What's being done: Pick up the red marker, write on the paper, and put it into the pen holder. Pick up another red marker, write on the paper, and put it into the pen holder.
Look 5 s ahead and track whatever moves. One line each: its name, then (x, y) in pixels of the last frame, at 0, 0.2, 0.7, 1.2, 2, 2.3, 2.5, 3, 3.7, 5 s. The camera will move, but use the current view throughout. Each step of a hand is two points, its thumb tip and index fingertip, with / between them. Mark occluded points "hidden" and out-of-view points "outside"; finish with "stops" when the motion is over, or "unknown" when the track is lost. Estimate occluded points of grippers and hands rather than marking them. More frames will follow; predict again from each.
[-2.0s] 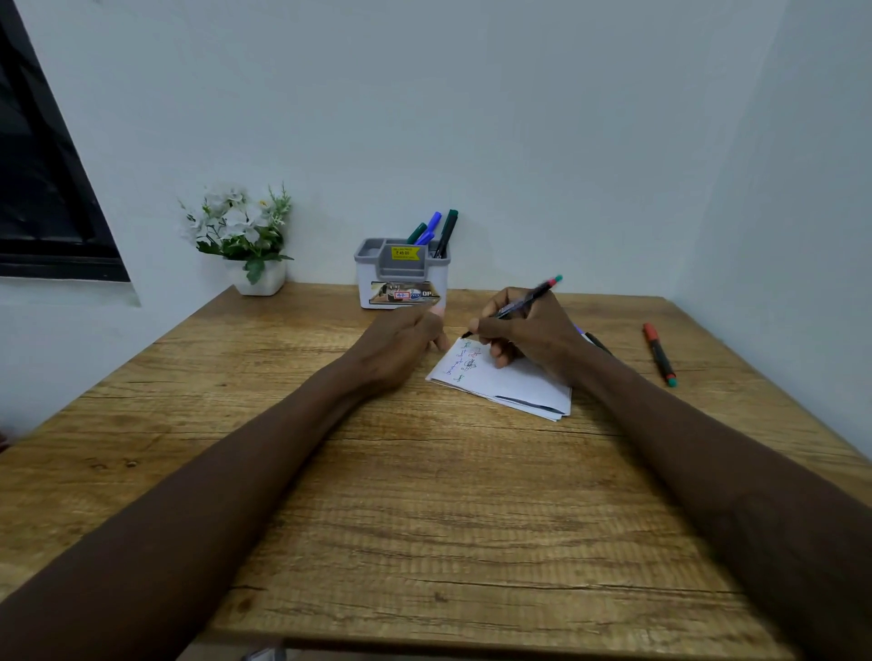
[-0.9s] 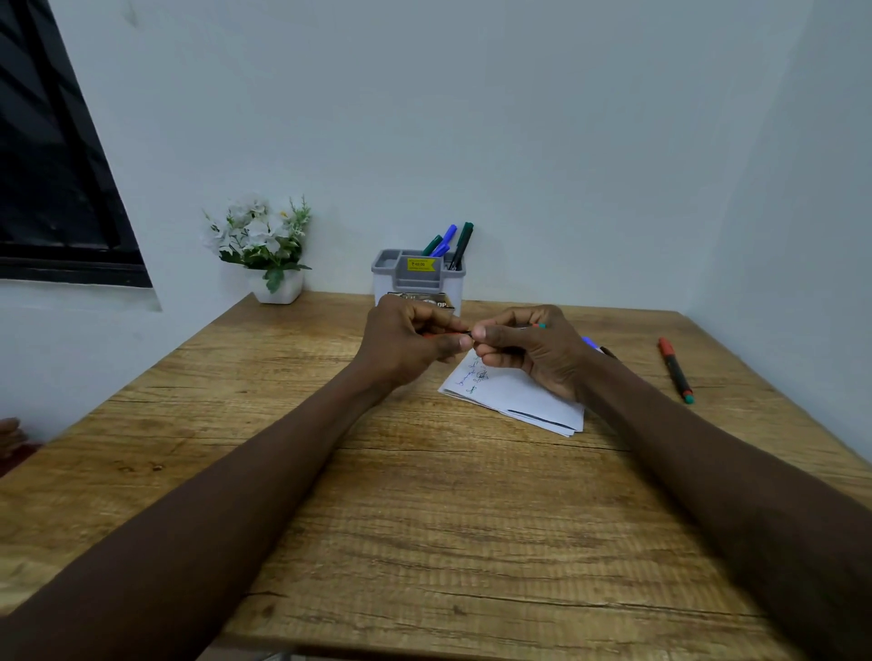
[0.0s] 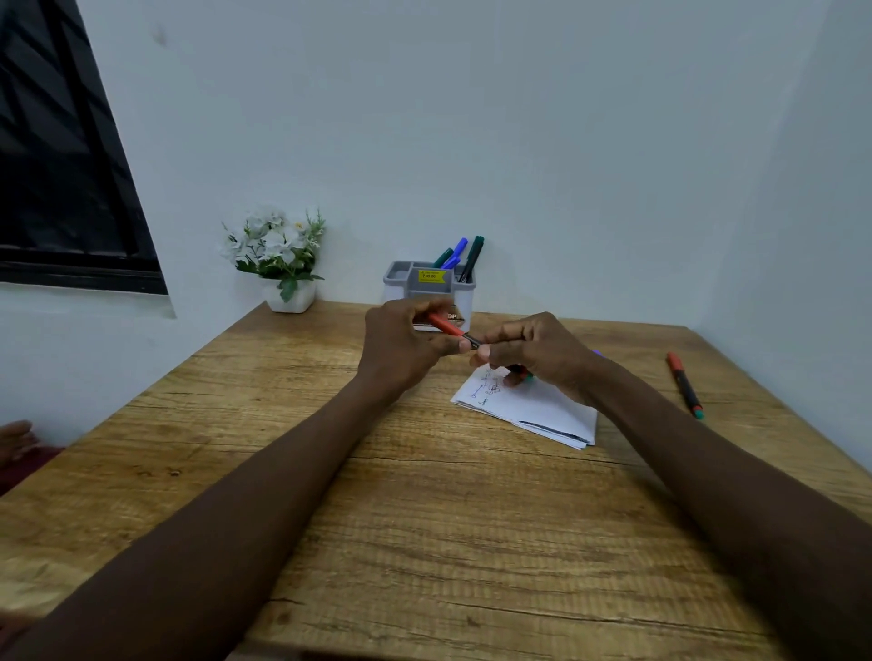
red marker: (476, 343) (487, 328) (487, 271) (449, 229) (411, 260) stops
red marker: (685, 386) (685, 386) (685, 386) (685, 386) (685, 386) (685, 386) (685, 386) (685, 386) hidden (496, 332)
left hand: (469, 344)/(453, 302) (463, 335)/(443, 298) (476, 384)/(478, 360) (466, 380)/(469, 361) (457, 374)/(463, 355) (455, 373)/(460, 355) (456, 374)/(462, 356) (457, 372)/(464, 356) (481, 385)/(490, 369) (477, 345)/(483, 311)
right hand: (482, 354)/(472, 348) (490, 337)/(482, 332) (473, 282)/(506, 222) (440, 238)/(476, 190) (430, 250)/(432, 230) (433, 253)/(426, 250) (446, 268)/(443, 266) (489, 304)/(488, 301) (647, 348)/(635, 352) (510, 329)/(509, 325)

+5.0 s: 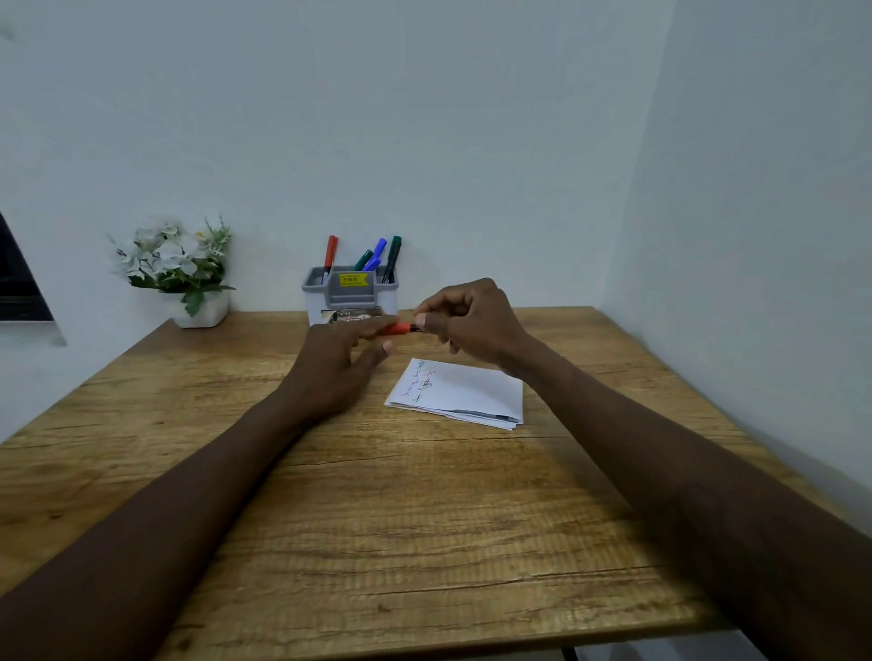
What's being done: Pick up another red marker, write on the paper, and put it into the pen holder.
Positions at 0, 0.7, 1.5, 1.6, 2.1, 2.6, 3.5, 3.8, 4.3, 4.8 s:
red marker: (416, 327) (429, 327) (472, 325) (477, 330) (477, 332) (460, 347) (460, 345) stops
left hand: (391, 342)/(395, 308) (394, 343)/(388, 369) (405, 363)/(391, 368) (408, 389)/(393, 370) (404, 394)/(386, 379) (404, 393)/(392, 369) (404, 393)/(390, 377) stops
right hand: (423, 322)/(422, 319) (400, 311)/(403, 349) (432, 322)/(427, 346) (435, 344)/(430, 354) (441, 371)/(446, 378) (433, 385)/(435, 396) (432, 382)/(437, 391) stops

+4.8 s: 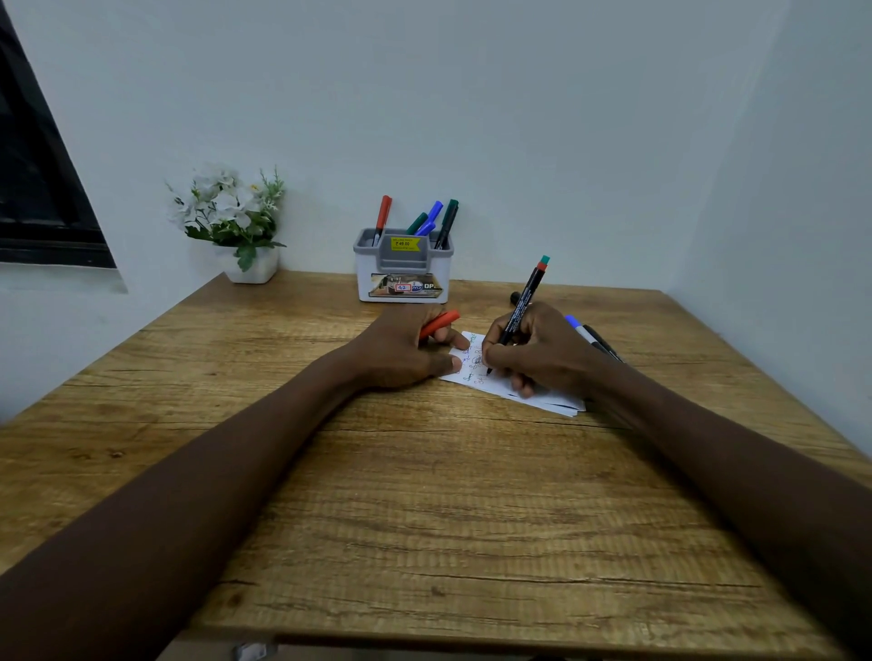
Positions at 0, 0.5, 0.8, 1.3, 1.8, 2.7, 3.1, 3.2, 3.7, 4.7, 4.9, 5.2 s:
red marker: (519, 313) (519, 311) (518, 310) (524, 306) (533, 298) (470, 316) (468, 317) (461, 319) (462, 291) (396, 197) (381, 212) (381, 222)
left hand: (456, 367)/(440, 352) (457, 366)/(439, 353) (456, 367)/(437, 352) (470, 340)/(450, 351) (460, 319)/(461, 319) (451, 317)/(453, 306) (450, 322)/(456, 309) (447, 325)/(452, 311) (447, 325)/(437, 289) (461, 356)/(461, 333) stops
right hand: (489, 352)/(495, 363) (488, 348)/(494, 359) (489, 347)/(495, 359) (491, 345)/(494, 354) (500, 296)/(489, 309) (484, 311)/(473, 313) (477, 314)/(470, 317) (473, 321)/(468, 320) (468, 298)/(459, 283) (387, 203)/(406, 161) (377, 218)/(384, 185) (382, 231)/(386, 183)

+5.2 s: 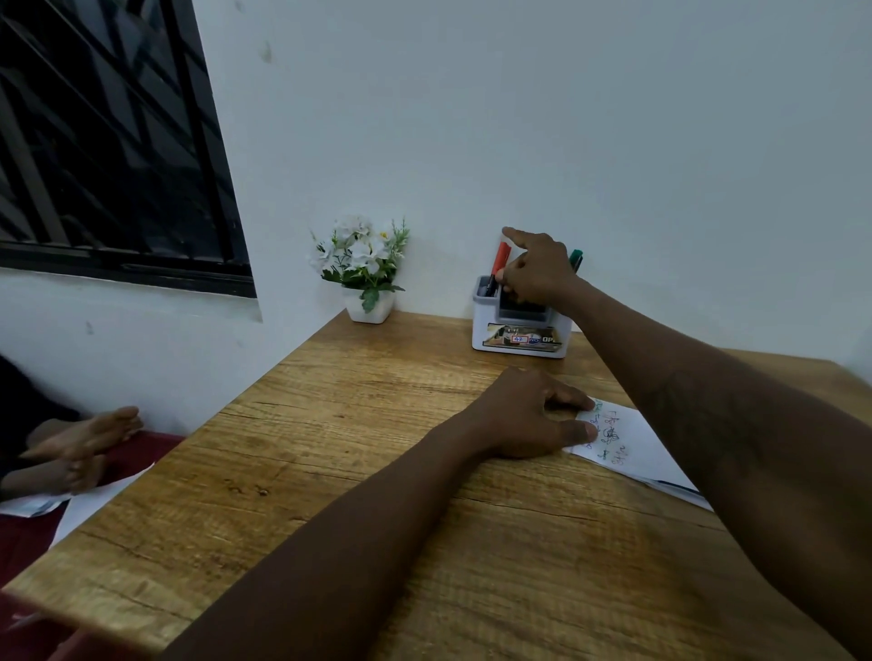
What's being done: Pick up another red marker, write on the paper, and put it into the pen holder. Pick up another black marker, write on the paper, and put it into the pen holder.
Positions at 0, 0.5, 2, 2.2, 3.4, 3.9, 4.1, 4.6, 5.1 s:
black marker: (815, 458) (815, 458) (815, 458) (843, 479) (675, 410) (670, 380) (667, 391) (746, 391) (713, 403)
left hand: (591, 427)/(588, 398) (589, 427)/(586, 395) (591, 435)/(601, 408) (591, 435)/(599, 407) (583, 376)/(596, 355) (583, 366)/(587, 380) (577, 364)/(570, 400) (602, 420)/(554, 415) (598, 445)/(562, 426)
right hand: (500, 280)/(506, 233) (562, 286)/(549, 269) (764, 409)/(768, 412) (757, 415)/(767, 415) (600, 368)/(593, 376) (610, 329)/(596, 389) (613, 350)/(589, 394) (641, 406)/(638, 405) (633, 422)/(638, 434)

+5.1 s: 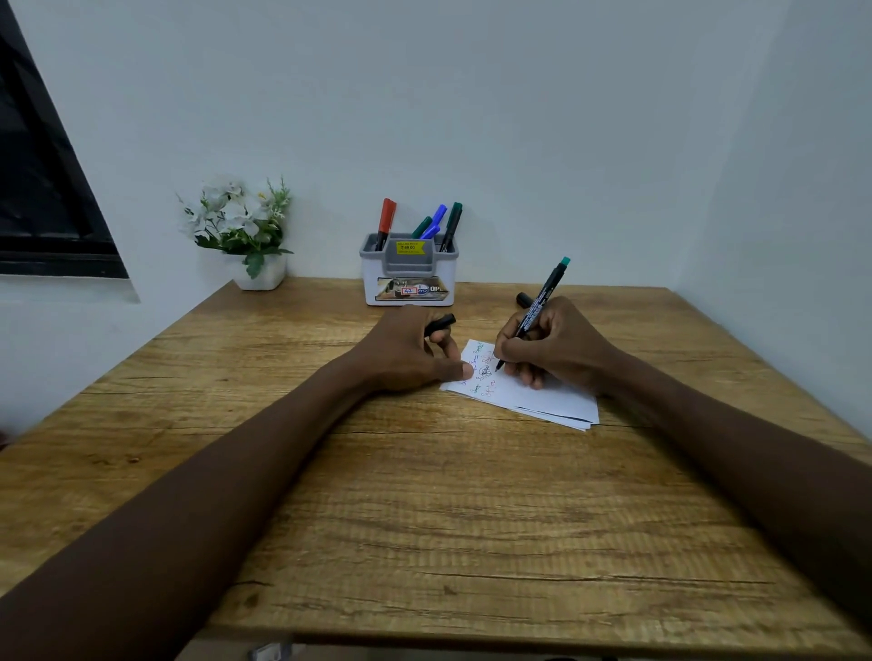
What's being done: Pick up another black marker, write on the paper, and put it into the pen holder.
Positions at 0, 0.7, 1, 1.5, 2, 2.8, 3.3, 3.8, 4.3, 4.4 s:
left hand: (472, 372)/(442, 361) (470, 370)/(442, 359) (471, 369)/(440, 360) (470, 371)/(440, 359) (471, 370)/(439, 357) (471, 369)/(441, 358) (471, 369)/(443, 359) (461, 321)/(466, 341) (471, 330)/(481, 323) (472, 331)/(480, 318)
right hand: (501, 348)/(506, 358) (503, 348)/(507, 359) (501, 345)/(506, 357) (503, 346)/(508, 359) (504, 341)/(508, 355) (505, 339)/(508, 351) (511, 335)/(511, 347) (490, 337)/(501, 331) (526, 302)/(498, 315) (520, 305)/(507, 312)

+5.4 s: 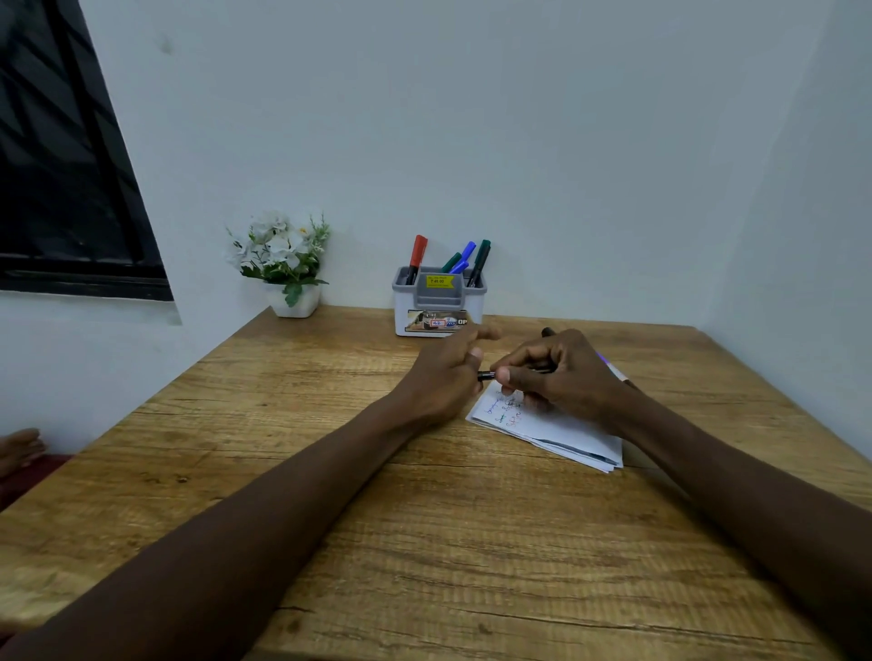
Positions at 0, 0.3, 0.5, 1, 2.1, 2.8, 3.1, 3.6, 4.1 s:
black marker: (515, 372) (497, 362) (518, 340) (516, 254) (482, 255) (478, 265) (477, 265) (476, 273) (482, 268)
left hand: (475, 344)/(498, 330) (478, 334)/(484, 327) (460, 313)/(468, 321) (511, 396)/(508, 374) (510, 399)/(507, 381) stops
right hand: (502, 369)/(496, 371) (499, 359)/(482, 364) (518, 346)/(505, 333) (510, 261)/(544, 208) (476, 264)/(495, 226) (496, 281)/(498, 263) (498, 295)/(485, 246) (499, 306)/(485, 258) (549, 323)/(533, 293)

